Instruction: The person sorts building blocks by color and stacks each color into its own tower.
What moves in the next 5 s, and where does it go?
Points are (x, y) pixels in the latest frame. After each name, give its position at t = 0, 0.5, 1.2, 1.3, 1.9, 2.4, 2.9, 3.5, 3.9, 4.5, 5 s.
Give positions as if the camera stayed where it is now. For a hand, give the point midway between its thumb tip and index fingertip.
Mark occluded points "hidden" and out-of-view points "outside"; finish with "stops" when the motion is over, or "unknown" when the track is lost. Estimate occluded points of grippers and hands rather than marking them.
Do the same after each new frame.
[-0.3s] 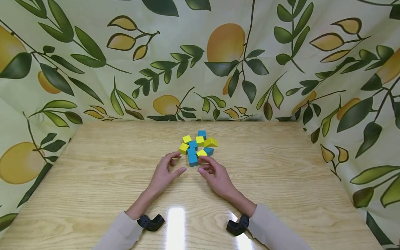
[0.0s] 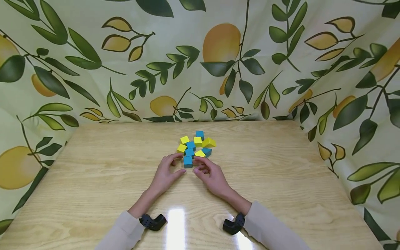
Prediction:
blue cube: (188, 162) (185, 162) (178, 168) (174, 168) (159, 171) stops
left hand: (185, 163) (184, 163) (176, 169) (171, 170) (157, 173) stops
right hand: (195, 165) (191, 165) (183, 169) (178, 170) (163, 173) (163, 174) (163, 174) (166, 171) (178, 164) (189, 157) (189, 158)

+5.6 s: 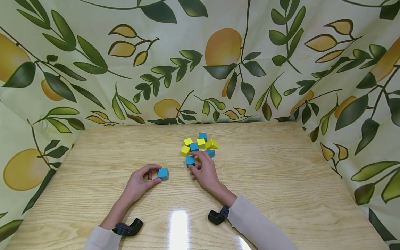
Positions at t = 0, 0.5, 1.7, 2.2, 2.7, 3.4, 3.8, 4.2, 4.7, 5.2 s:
blue cube: (190, 161) (185, 166) (172, 172) stops
right hand: (190, 161) (187, 166) (174, 173) (174, 174) (173, 174) (183, 157) (192, 146) (195, 146) (196, 147) (194, 149)

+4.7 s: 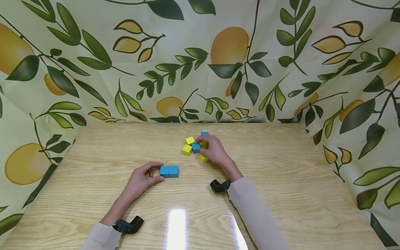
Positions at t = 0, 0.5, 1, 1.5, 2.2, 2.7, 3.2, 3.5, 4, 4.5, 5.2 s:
blue cube: (196, 148) (196, 148) (195, 148) (195, 149) (193, 145) (177, 156) (167, 166) (165, 167) stops
right hand: (198, 146) (197, 148) (196, 148) (195, 148) (193, 145) (177, 157) (167, 166) (165, 168) stops

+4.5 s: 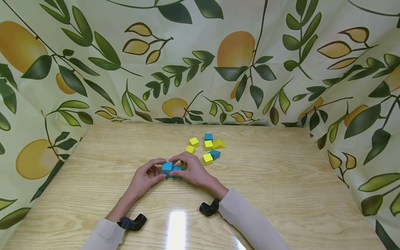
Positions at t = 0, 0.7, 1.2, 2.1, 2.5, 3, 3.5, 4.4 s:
right hand: (170, 169) (170, 169) (170, 168) (171, 170) (172, 166) (187, 148) (206, 134) (214, 135)

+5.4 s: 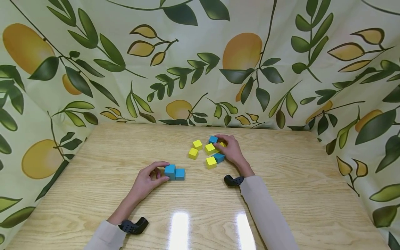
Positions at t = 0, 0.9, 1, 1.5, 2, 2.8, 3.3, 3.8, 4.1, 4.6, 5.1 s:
blue cube: (213, 140) (213, 137) (212, 137) (201, 144) (189, 156) (181, 170) stops
right hand: (217, 140) (217, 136) (216, 136) (205, 143) (191, 157) (183, 171) stops

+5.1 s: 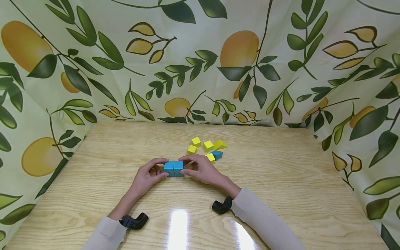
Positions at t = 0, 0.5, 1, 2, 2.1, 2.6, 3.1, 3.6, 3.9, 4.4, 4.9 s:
blue triangular block: (217, 154) (217, 154) (217, 154) (217, 155) (217, 155) (219, 153) (222, 152) (221, 151) (219, 150) (211, 150) (198, 149)
right hand: (181, 167) (182, 166) (201, 157) (220, 157) (220, 157) (222, 155) (226, 152) (225, 151) (221, 149) (214, 149) (200, 148)

